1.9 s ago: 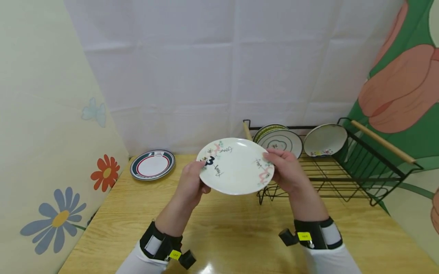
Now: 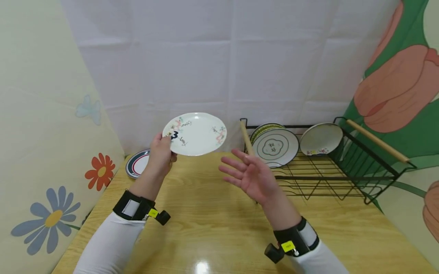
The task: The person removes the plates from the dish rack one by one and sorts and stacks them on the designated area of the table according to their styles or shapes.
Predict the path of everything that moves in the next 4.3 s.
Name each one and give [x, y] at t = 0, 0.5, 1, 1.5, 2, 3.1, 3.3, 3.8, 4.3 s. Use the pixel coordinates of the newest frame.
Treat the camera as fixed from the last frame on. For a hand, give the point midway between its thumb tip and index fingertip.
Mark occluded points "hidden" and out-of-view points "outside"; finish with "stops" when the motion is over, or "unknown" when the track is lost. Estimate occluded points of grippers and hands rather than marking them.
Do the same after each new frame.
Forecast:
white plate with cartoon and floral print: [195, 134] [164, 137] [151, 151] [147, 156] [146, 159] stops
left hand: [180, 133] [152, 143] [139, 155] [134, 160] [134, 162] [134, 170] [135, 170] [135, 162] unknown
right hand: [247, 152] [230, 168] [218, 182] [215, 186] [214, 187] stops

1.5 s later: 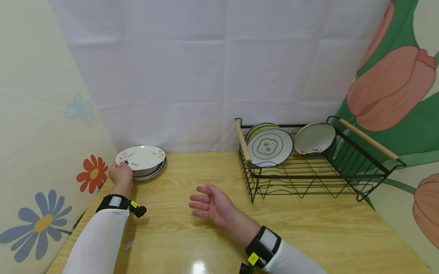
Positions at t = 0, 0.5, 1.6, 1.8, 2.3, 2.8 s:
left hand: [128, 161] [127, 164] [128, 172] [129, 172] [129, 164] unknown

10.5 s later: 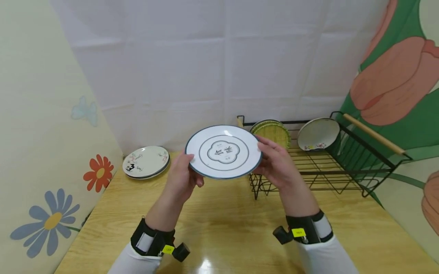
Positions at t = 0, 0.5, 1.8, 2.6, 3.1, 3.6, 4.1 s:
blue-rimmed white plate with central emblem: [224, 152] [214, 140] [146, 143] [143, 158] [144, 160] stops
left hand: [206, 151] [198, 142] [137, 153] [134, 169] stops
right hand: [264, 139] [262, 139] [205, 154] [197, 170] [195, 175] stops

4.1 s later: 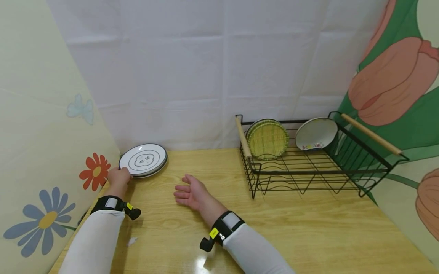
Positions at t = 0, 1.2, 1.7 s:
left hand: [132, 171] [167, 160] unknown
right hand: [193, 178] [206, 154] unknown

